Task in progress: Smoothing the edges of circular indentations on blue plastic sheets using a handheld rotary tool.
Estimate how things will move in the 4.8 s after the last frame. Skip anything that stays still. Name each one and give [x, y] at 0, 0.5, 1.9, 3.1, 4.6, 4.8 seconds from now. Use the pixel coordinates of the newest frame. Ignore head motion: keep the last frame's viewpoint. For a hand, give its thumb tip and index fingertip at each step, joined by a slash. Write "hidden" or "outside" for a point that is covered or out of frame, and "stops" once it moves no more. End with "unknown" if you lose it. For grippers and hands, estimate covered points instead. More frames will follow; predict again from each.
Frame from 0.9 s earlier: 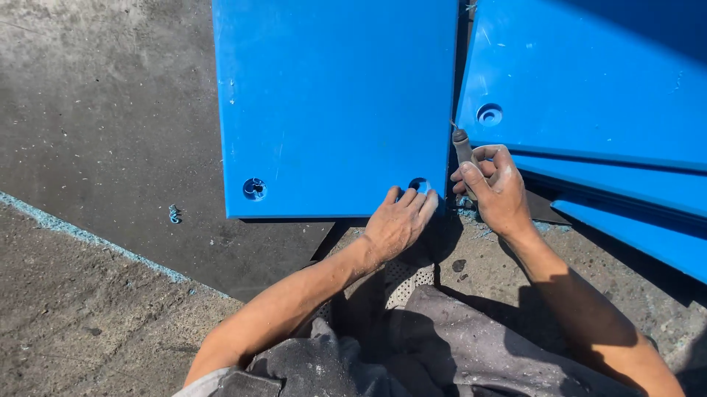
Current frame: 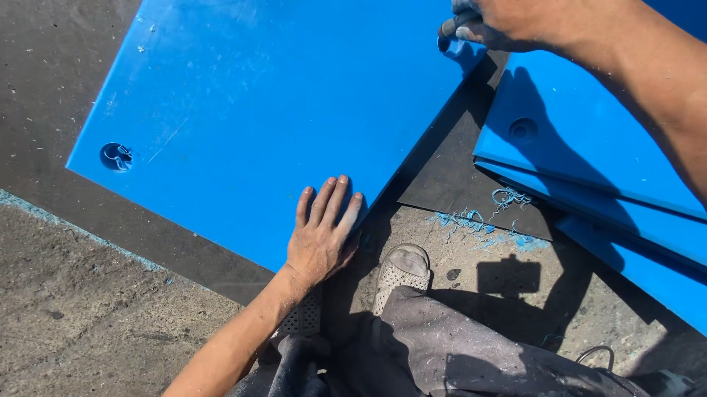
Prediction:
blue plastic sheet with four corner holes: [293, 72] [282, 81] [292, 34] [256, 68] [244, 69] [275, 76]
handheld deburring tool: [462, 23] [490, 52] [447, 86] [437, 23] [490, 61] [429, 167]
left hand: [356, 241]/[358, 194] [354, 238]/[357, 198] [280, 247]/[292, 221] [364, 242]/[393, 217] [309, 239]/[313, 212] [165, 167]/[126, 143]
right hand: [478, 26]/[493, 21] [492, 58]/[497, 39] [434, 100]/[454, 80] [463, 29]/[466, 29] [448, 79]/[462, 89] [410, 169]/[415, 172]

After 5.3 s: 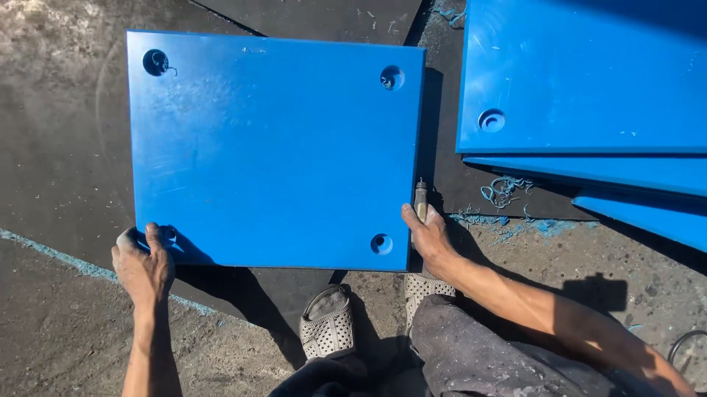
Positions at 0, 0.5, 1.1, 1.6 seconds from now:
blue plastic sheet with four corner holes: [276, 152] [312, 204] [324, 187] outside
handheld deburring tool: [421, 205] [472, 229] [514, 202] outside
left hand: [152, 225]/[136, 233] [183, 266]/[188, 284] [156, 240]/[175, 275] outside
right hand: [405, 206]/[410, 217] [453, 234]/[460, 250] [489, 209]/[503, 214] outside

